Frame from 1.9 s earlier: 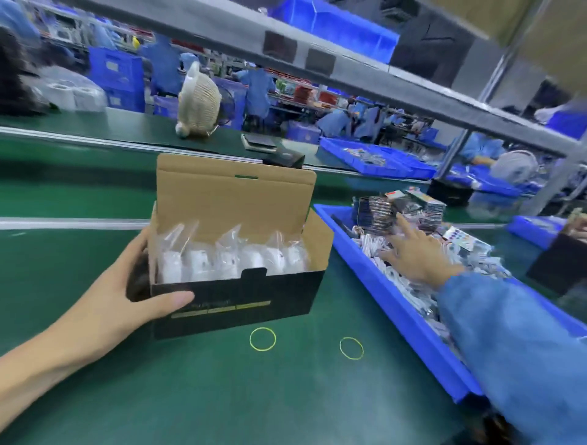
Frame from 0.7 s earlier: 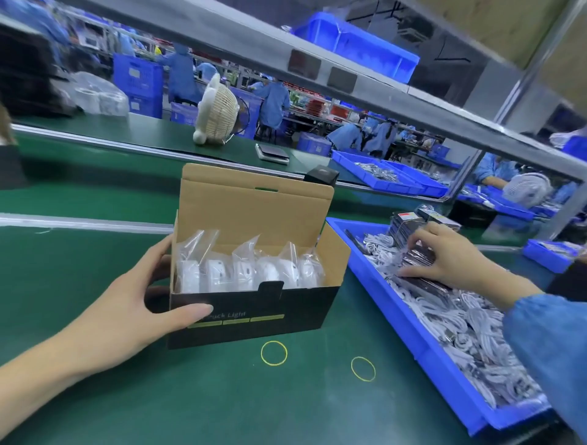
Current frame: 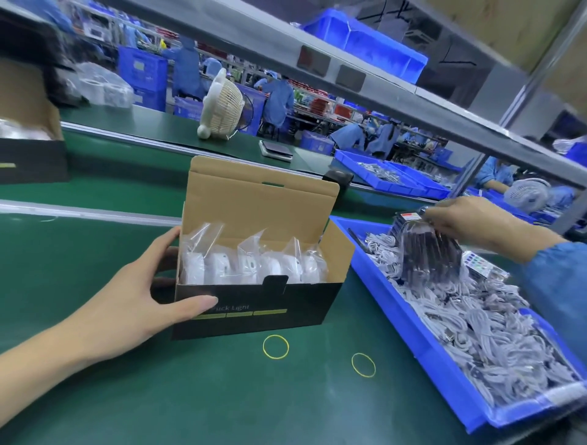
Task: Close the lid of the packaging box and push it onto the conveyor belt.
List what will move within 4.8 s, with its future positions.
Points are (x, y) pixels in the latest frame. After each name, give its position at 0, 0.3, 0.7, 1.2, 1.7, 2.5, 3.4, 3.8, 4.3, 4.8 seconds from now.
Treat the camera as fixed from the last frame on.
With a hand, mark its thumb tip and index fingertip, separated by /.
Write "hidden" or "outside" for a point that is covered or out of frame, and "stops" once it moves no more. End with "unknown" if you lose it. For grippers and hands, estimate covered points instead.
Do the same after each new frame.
black cardboard puck light box: (257, 268) (259, 269) (261, 266) (261, 270) (252, 270) (255, 267) (249, 263) (249, 261) (249, 260) (239, 266)
stack of bagged remote controls: (429, 254) (402, 238) (395, 247) stops
small bagged remote control: hidden hidden (354, 302) (350, 289) (270, 244) (280, 240) stops
coiled white power cable: hidden hidden hidden hidden hidden hidden hidden (388, 266) (424, 259) (204, 226)
left hand: (209, 308)/(199, 224) (208, 307)/(197, 221) (211, 306)/(199, 221) (212, 309)/(199, 222) (207, 312)/(188, 221) (212, 309)/(189, 218) (205, 308)/(184, 218) (208, 312)/(187, 223) (217, 307)/(177, 197) (212, 305)/(176, 198)
right hand: (436, 221)/(428, 217) (436, 227)/(426, 231) (390, 238)/(388, 223) (357, 300)/(344, 287) (288, 236)/(273, 232) (307, 158)/(297, 133) (386, 269)/(366, 259) (385, 268)/(380, 262) (415, 252)/(405, 232) (211, 240)/(210, 223)

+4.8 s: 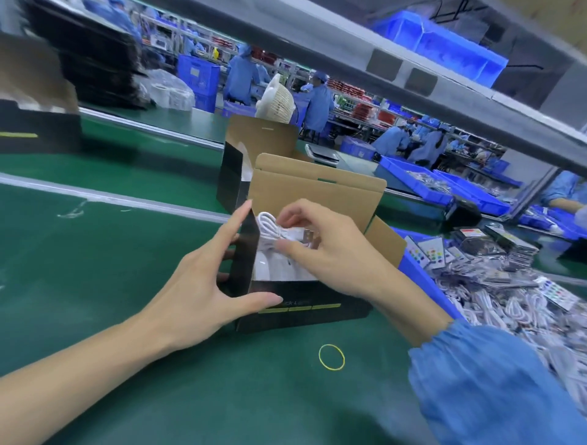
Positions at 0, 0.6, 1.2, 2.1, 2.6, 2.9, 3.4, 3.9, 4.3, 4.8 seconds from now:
black cardboard puck light box: (307, 271) (316, 265) (311, 266) (308, 256) (307, 269) (306, 270) (295, 286) (292, 293) (280, 290) (279, 283)
coiled white power cable: (271, 228) (527, 183) (267, 237) (260, 231) hidden hidden hidden hidden hidden hidden
left hand: (279, 308)/(249, 198) (281, 303)/(250, 197) (280, 308)/(247, 196) (283, 300)/(253, 200) (281, 297)/(281, 253) (275, 256)/(283, 255) (258, 266)/(247, 255) (257, 287)/(271, 260) (258, 285)/(266, 271) (259, 278)/(270, 265)
right hand: (277, 242)/(277, 224) (511, 194)/(514, 207) (244, 250)/(260, 250) (265, 256)/(273, 279) (296, 251)/(306, 258) (364, 266)/(350, 253) (368, 267)/(339, 257) (340, 305)/(330, 270) (302, 283)/(304, 271) (302, 288)/(305, 283)

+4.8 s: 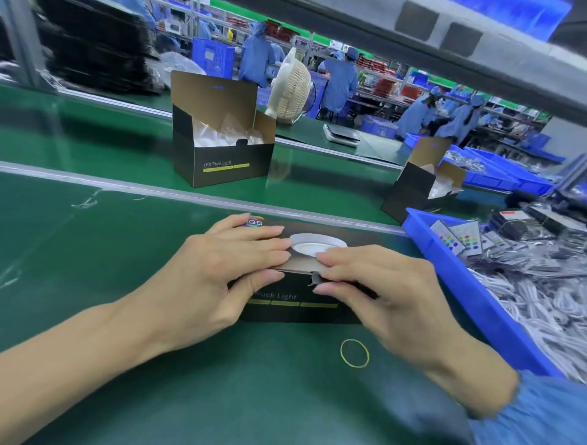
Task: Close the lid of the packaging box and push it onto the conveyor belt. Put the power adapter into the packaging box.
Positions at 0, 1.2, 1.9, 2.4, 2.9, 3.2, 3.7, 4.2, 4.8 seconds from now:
black cardboard puck light box: (298, 275) (314, 186) (393, 191) (502, 198) stops
black cardboard puck light box: (223, 138) (223, 138) (227, 184) (331, 260) (333, 262) (332, 261) (310, 260) (318, 260) (318, 257)
small bagged remote control: hidden hidden hidden (450, 234) (496, 235) (469, 241) (267, 219) (285, 218) (290, 234)
left hand: (276, 271)/(287, 256) (231, 254)/(259, 208) (249, 247)/(161, 156) (273, 296)/(257, 183) (283, 301)/(257, 179) (284, 308)/(255, 176) (270, 308)/(250, 183) (272, 306)/(249, 178) (271, 302)/(245, 174)
right hand: (323, 281)/(326, 276) (360, 200)/(352, 169) (304, 138)/(296, 164) (448, 242)/(451, 234) (486, 244)/(503, 226) (473, 250)/(480, 239) (276, 233)/(272, 217) (277, 222)/(282, 214) (335, 179)/(331, 175)

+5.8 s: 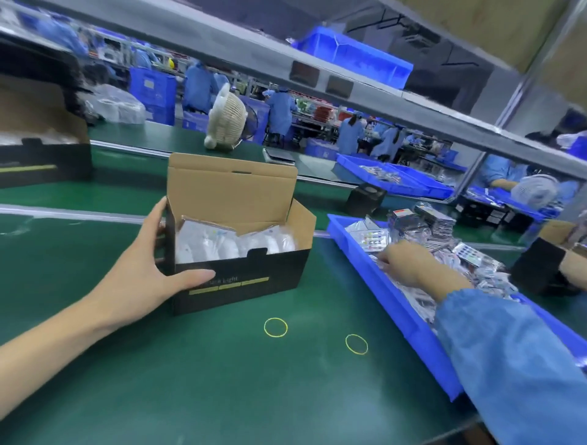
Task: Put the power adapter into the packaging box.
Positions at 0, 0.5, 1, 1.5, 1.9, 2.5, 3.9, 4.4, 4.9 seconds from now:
black cardboard puck light box: (238, 250) (245, 252) (240, 254) (236, 246) (239, 241) (244, 251) (225, 269) stops
coiled white power cable: (381, 263) (244, 208) (212, 228) (206, 229) hidden hidden hidden hidden hidden
left hand: (210, 278)/(174, 189) (220, 291)/(188, 199) (219, 288)/(184, 199) (226, 282)/(182, 197) (208, 278)/(194, 215) (219, 255)/(222, 258) (187, 263)/(204, 252) (186, 270)/(199, 257) (188, 268)/(210, 257)
right hand: (391, 265)/(392, 270) (235, 229)/(239, 216) (214, 245)/(220, 233) (207, 245)/(220, 260) (199, 258)/(208, 276) (288, 226)/(288, 208) (267, 278)/(262, 253) unknown

